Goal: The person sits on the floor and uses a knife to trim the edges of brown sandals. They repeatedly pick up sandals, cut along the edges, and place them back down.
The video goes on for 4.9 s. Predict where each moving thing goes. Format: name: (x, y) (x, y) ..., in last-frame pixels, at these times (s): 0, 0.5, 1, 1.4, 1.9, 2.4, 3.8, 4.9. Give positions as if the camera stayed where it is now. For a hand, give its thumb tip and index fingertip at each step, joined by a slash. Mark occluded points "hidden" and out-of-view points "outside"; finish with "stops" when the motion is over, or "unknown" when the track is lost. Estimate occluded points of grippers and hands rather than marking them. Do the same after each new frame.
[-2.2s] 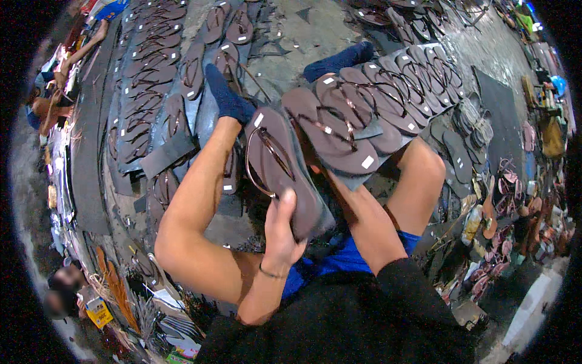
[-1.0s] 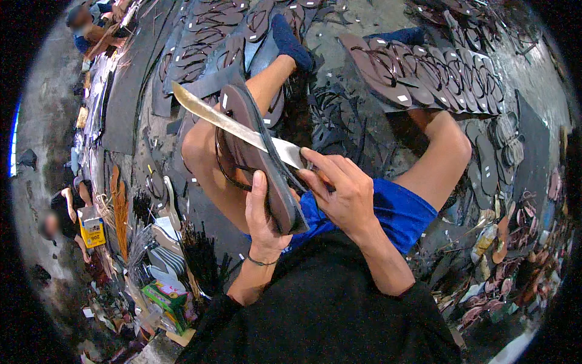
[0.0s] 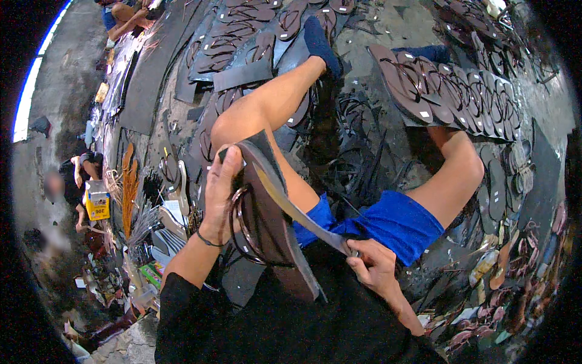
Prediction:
long knife with orange handle: (309, 223) (305, 173) (424, 105) (373, 195) (338, 178) (314, 109) (283, 167) (339, 209)
brown sandal: (271, 223) (286, 214) (299, 70) (318, 119) (302, 176) (306, 217) (298, 231) (288, 167)
left hand: (229, 149)/(239, 143) (278, 173)/(270, 159) (285, 118)/(283, 98) (335, 133)/(343, 126) (326, 213)/(320, 186) (295, 191)/(303, 171) (336, 203)/(329, 179) (288, 176)/(308, 165)
right hand: (347, 257)/(352, 241) (353, 207)/(360, 187) (430, 173)/(425, 156) (386, 242)/(395, 228) (369, 230)/(376, 216) (321, 186)/(327, 162) (341, 179)/(330, 165) (368, 253)/(380, 237)

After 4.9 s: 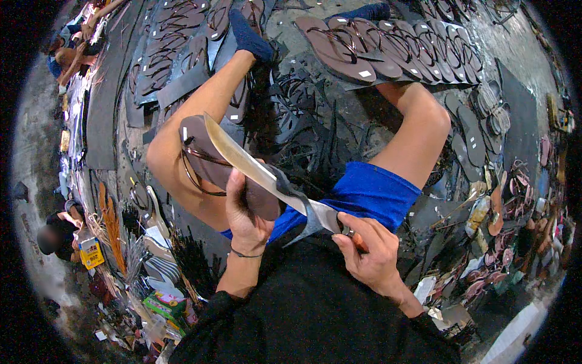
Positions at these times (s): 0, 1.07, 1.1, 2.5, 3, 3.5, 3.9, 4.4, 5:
long knife with orange handle: (291, 196) (401, 111) (398, 112) hidden (291, 54) (275, 215) (264, 187) (391, 67) (324, 183)
brown sandal: (335, 50) (320, 47) (311, 46) (286, 76) (176, 141) (232, 228) (246, 226) (215, 67) (237, 143)
brown sandal: (366, 48) (358, 42) (351, 42) (323, 53) stops
brown sandal: (391, 49) (387, 41) (383, 41) (358, 48) stops
rubber sheet of brown sandals: (439, 52) (441, 49) (439, 50) (424, 51) stops
left hand: (230, 176)/(248, 159) (335, 66)/(341, 68) (325, 68)/(332, 69) (283, 99)/(292, 94) (116, 193)/(83, 170) (176, 179)/(183, 168) (225, 182)/(224, 164) (169, 141)/(169, 130) (258, 166)/(265, 150)
right hand: (336, 236)/(343, 216) (388, 141)/(390, 130) (384, 150)/(386, 136) (303, 101)/(308, 94) (299, 81)/(298, 69) (325, 243)/(322, 228) (321, 211)/(319, 190) (407, 123)/(397, 107) (360, 224)/(366, 207)

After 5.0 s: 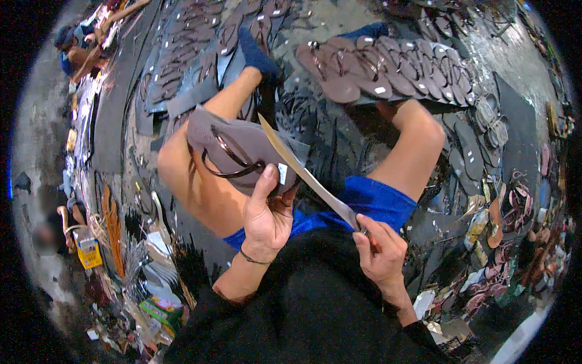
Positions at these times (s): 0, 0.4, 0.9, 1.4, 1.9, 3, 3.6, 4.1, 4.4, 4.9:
long knife with orange handle: (323, 194) (259, 184) (248, 177) (231, 118) (257, 122) (251, 184) (335, 136) (308, 207) (273, 206) (425, 63)
brown sandal: (244, 153) (235, 178) (232, 180) (231, 177) (226, 207) (242, 230) (231, 139) (242, 178) (235, 187) (343, 15)
left hand: (263, 174)/(270, 161) (262, 217)/(261, 199) (233, 210)/(249, 206) (236, 214)/(252, 211) (203, 164)/(208, 156) (248, 202)/(250, 186) (255, 138)/(258, 123) (264, 196)/(268, 178) (263, 215)/(264, 199) (288, 97)/(300, 98)
right hand: (356, 233)/(363, 217) (299, 214)/(297, 197) (285, 204)/(284, 188) (238, 124)/(245, 115) (297, 177)/(297, 154) (306, 201)/(307, 182) (364, 202)/(368, 182) (346, 242)/(351, 226) (308, 233)/(312, 221) (409, 75)/(390, 72)

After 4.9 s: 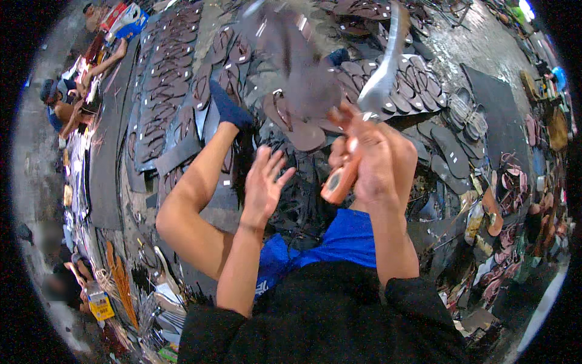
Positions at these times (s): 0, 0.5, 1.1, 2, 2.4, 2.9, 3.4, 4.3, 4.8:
long knife with orange handle: (375, 96) (312, 169) (293, 143) (273, 183) (263, 204) (241, 229) (235, 166) (233, 229) (335, 126)
brown sandal: (294, 123) (268, 117) (276, 140) (268, 149) (212, 207) (224, 225) (255, 261) (234, 274) (176, 148)
left hand: (259, 152)/(271, 148) (271, 118)/(279, 123) (280, 142)/(290, 146) (270, 159)/(280, 157) (217, 226)/(234, 219) (223, 243)/(244, 240) (228, 234)/(229, 217) (224, 242)/(217, 227) (188, 206)/(182, 190)
right hand: (360, 113)/(344, 112) (321, 215)/(325, 202) (310, 183)/(320, 181) (274, 129)/(273, 127) (309, 235)/(300, 218) (283, 247)/(278, 230) (261, 224)/(264, 210) (277, 241)/(277, 226) (352, 169)/(341, 161)

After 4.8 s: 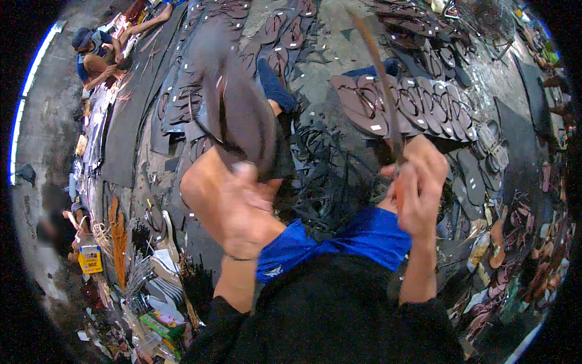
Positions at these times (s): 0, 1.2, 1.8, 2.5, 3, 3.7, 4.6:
long knife with orange handle: (393, 123) (298, 150) (298, 242) (275, 202) (372, 138) (313, 222) (440, 112)
brown sandal: (235, 105) (294, 242) (259, 258) (270, 257) (238, 139) (252, 196) (413, 30)
left hand: (232, 166)/(226, 150) (294, 296)/(301, 260) (235, 212)/(243, 202) (266, 223)/(271, 207) (255, 178)/(260, 164) (265, 208)/(275, 198) (341, 123)/(346, 123)
right hand: (401, 165)/(391, 156) (297, 196)/(301, 192) (336, 262)/(337, 246) (314, 215)/(310, 201) (386, 190)/(383, 175) (351, 257)/(357, 239) (431, 125)/(412, 117)

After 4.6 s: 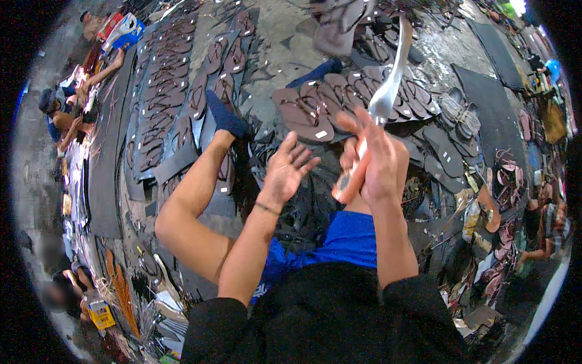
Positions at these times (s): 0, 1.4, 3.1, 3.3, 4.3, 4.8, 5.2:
long knife with orange handle: (382, 102) hidden (262, 257) (252, 247) (301, 220) (260, 226) (246, 238)
brown sandal: (303, 116) (278, 137) (233, 282) (234, 277) (221, 198) (235, 228) (209, 224)
left hand: (289, 137)/(298, 135) (283, 156)/(289, 151) (215, 246)/(210, 232) (226, 248)/(221, 234) (242, 205)/(246, 200) (259, 256)/(256, 243) (216, 245)/(224, 235)
right hand: (372, 119)/(354, 115) (305, 158)/(310, 156) (312, 275)/(307, 256) (302, 263)/(296, 245) (334, 257)/(334, 240) (298, 253)/(298, 238) (291, 264)/(290, 247)

